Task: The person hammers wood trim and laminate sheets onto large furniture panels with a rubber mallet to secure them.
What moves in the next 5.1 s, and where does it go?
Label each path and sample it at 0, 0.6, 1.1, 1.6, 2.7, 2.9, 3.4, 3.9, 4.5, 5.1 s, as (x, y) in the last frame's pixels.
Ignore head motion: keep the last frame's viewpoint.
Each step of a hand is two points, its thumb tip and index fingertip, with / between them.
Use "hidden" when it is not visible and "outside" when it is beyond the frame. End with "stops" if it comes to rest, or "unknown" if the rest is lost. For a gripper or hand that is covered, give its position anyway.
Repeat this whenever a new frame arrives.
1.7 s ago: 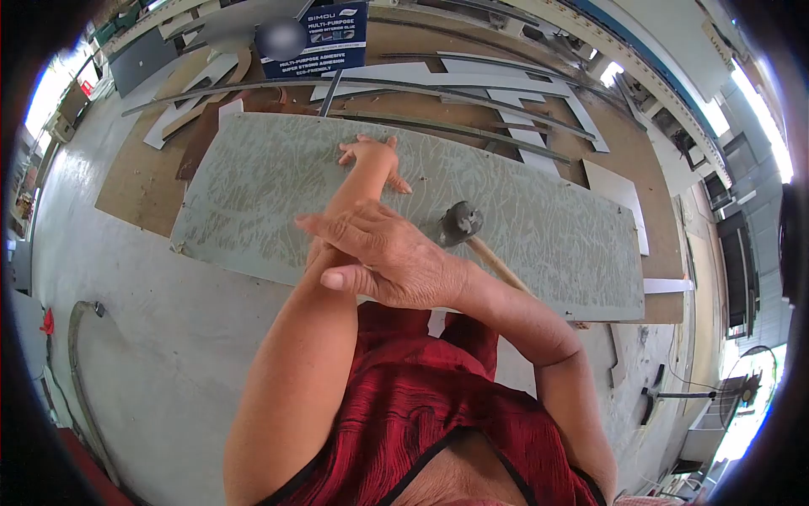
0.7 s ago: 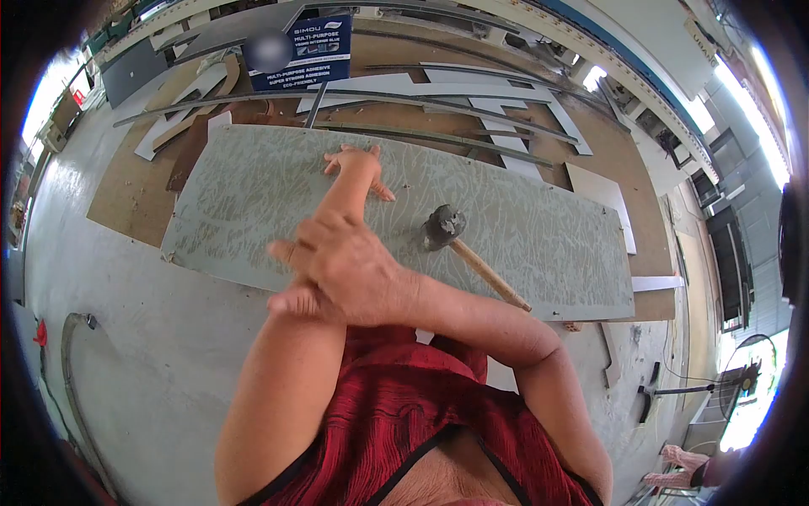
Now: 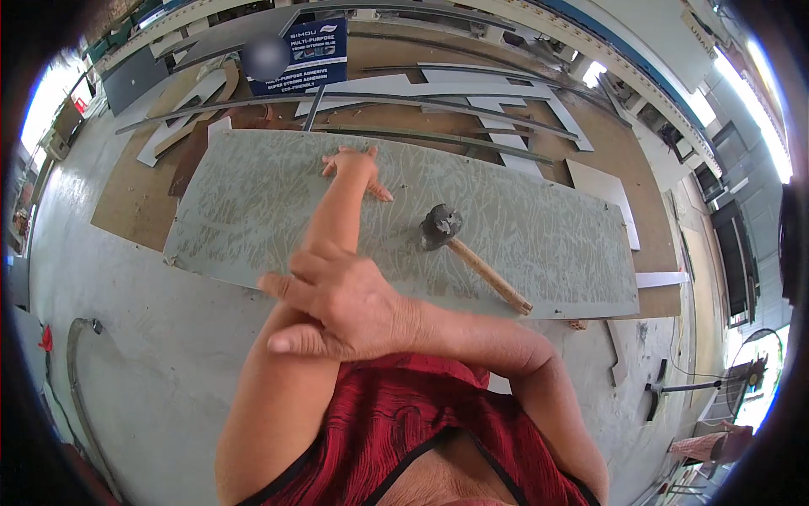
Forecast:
rubber mallet with wooden handle: (465, 253) (465, 253) (465, 253) (465, 253) (465, 253) (465, 253) (465, 253) (465, 253) (462, 252) (418, 199)
right hand: (279, 352)/(279, 285) (298, 306)/(292, 246) (295, 321)/(290, 250) (310, 301)/(308, 237) (304, 358)/(293, 276) (315, 274)/(317, 226) (309, 357)/(291, 276) (325, 385)/(299, 300) (485, 291)/(494, 263) (425, 234)/(430, 206)

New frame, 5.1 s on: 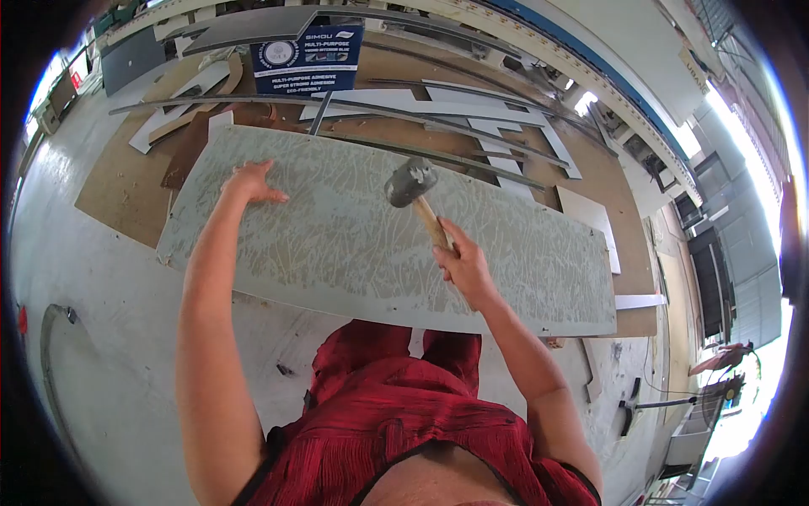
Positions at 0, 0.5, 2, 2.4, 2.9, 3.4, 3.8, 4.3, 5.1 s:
rubber mallet with wooden handle: (427, 216) (411, 202) (410, 182) (379, 159) (356, 174) (360, 182) (359, 186) (334, 191) (279, 154)
left hand: (283, 203)/(267, 159) (272, 201)/(264, 161) (281, 203)/(267, 160) (286, 204)/(269, 160) (288, 204)/(269, 161) (287, 204)/(269, 162) (350, 201)/(336, 202) (344, 190)/(341, 196) (284, 148)/(282, 162)
right hand: (435, 252)/(439, 224) (418, 234)/(420, 210) (420, 208)/(421, 188) (390, 186)/(391, 163) (368, 198)/(368, 175) (372, 209)/(373, 186) (366, 228)/(378, 194) (371, 257)/(377, 228) (366, 267)/(373, 238)

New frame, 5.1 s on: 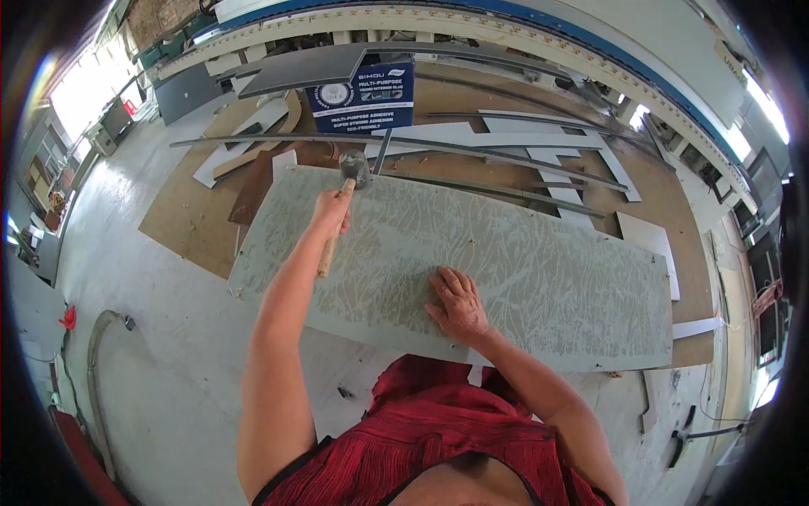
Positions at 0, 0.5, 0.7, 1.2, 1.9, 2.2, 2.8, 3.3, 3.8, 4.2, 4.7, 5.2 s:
rubber mallet with wooden handle: (344, 197) (337, 193) (335, 195) (299, 183) (298, 193) (297, 195) (271, 207) (269, 220) (279, 238) (264, 255) (260, 264) (256, 284)
left hand: (348, 190)/(347, 204) (342, 187)/(340, 200) (341, 190)/(339, 204) (300, 174)/(302, 184) (300, 185)/(301, 197) (301, 188)/(301, 201) (273, 201)/(276, 213) (273, 213)/(275, 225) (285, 238)/(289, 248) (265, 249)/(270, 257) (261, 260)/(265, 269) (256, 282)/(264, 289)

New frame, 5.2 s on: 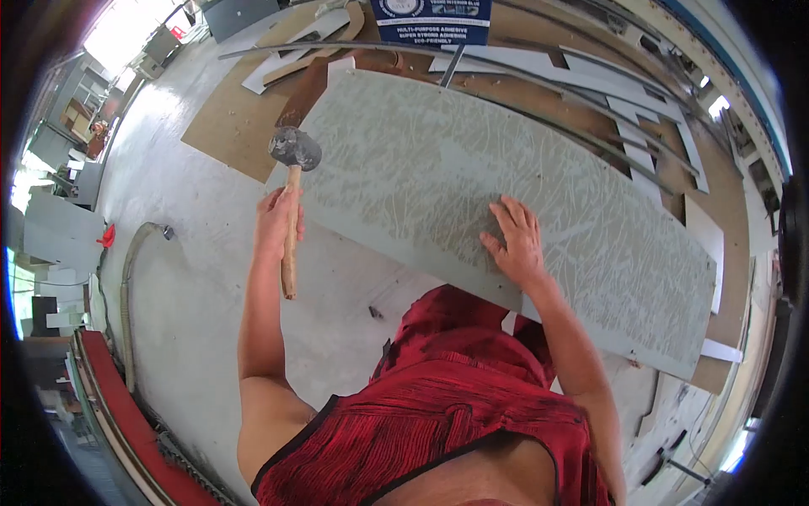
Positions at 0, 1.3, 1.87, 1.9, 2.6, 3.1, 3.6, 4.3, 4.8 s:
rubber mallet with wooden handle: (293, 190) (333, 240) (419, 286) (422, 288) (465, 273) (506, 291) (533, 300) (571, 320) (612, 345)
left hand: (292, 187)/(302, 195) (332, 240)/(342, 247) (420, 289)/(422, 296) (422, 290)/(425, 298) (464, 273)/(463, 284) (513, 294)/(503, 300) (536, 304)/(521, 310) (574, 325)/(558, 329) (620, 350)/(602, 351)
right hand: (487, 236)/(498, 206) (499, 231)/(508, 203) (557, 222)/(573, 200) (557, 222)/(573, 200) (558, 225)/(571, 202) (564, 229)/(569, 203) (569, 224)/(571, 200) (643, 291)/(654, 274) (645, 299)/(654, 276)

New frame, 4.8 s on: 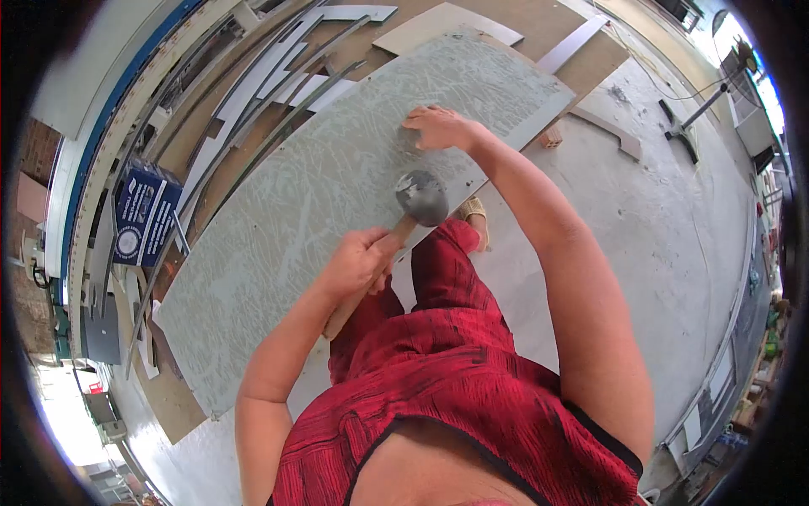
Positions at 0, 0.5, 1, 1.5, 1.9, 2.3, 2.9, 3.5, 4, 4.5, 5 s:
rubber mallet with wooden handle: (393, 240) (409, 227) (399, 214) (417, 159) (519, 167) (517, 187) (534, 168) (574, 116) (567, 123) (456, 106) (275, 133)
left hand: (399, 236)/(402, 251) (418, 219)/(416, 235) (405, 206)/(410, 219) (423, 167)/(431, 166) (425, 178)/(410, 135) (421, 182)/(405, 139) unknown
right hand: (420, 147)/(406, 124) (422, 143)/(403, 126) (415, 133)/(403, 117) (428, 226)/(438, 172) (522, 198)/(517, 178) (520, 212)/(512, 201) (534, 181)/(525, 176) (575, 122)/(566, 121) (567, 126)/(563, 128) (456, 126)/(450, 119) (350, 213)/(346, 186)

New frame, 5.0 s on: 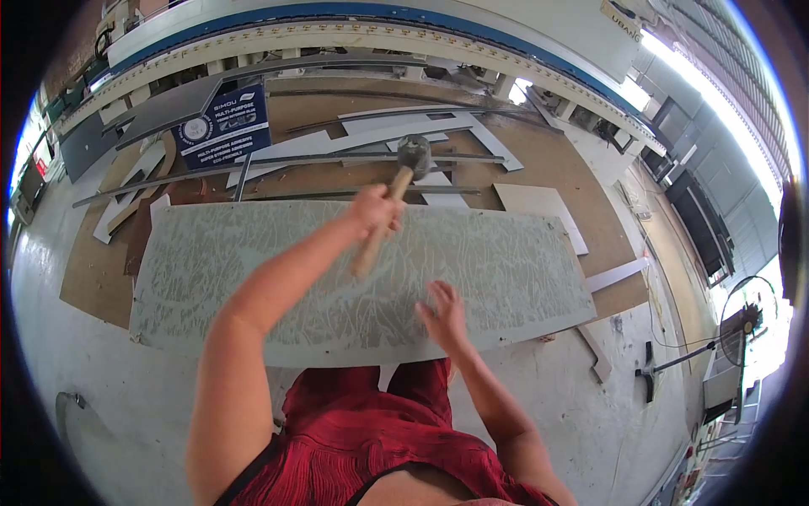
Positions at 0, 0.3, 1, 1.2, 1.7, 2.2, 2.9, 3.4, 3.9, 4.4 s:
rubber mallet with wooden handle: (396, 192) (357, 173) (344, 175) (336, 177) stops
large gray-green patterned laminate panel: (351, 281) (351, 281) (351, 281) (351, 281) (351, 281) (351, 281) (351, 281) (335, 278) (366, 281) (379, 291)
left hand: (404, 207)/(398, 205) (345, 177)/(346, 171) (357, 163)/(366, 153) (385, 196)/(409, 167) outside outside (161, 267)/(148, 268) (151, 263)/(140, 271) (141, 257)/(133, 264) (135, 279)/(134, 286)
right hand: (420, 304)/(430, 283) (411, 311)/(421, 286) (410, 310)/(420, 284) (411, 311)/(422, 285) (411, 311)/(422, 288) (411, 312)/(422, 288) (521, 358)/(519, 358) (511, 344)/(504, 345) (504, 335)/(503, 332) (524, 333)/(522, 331)

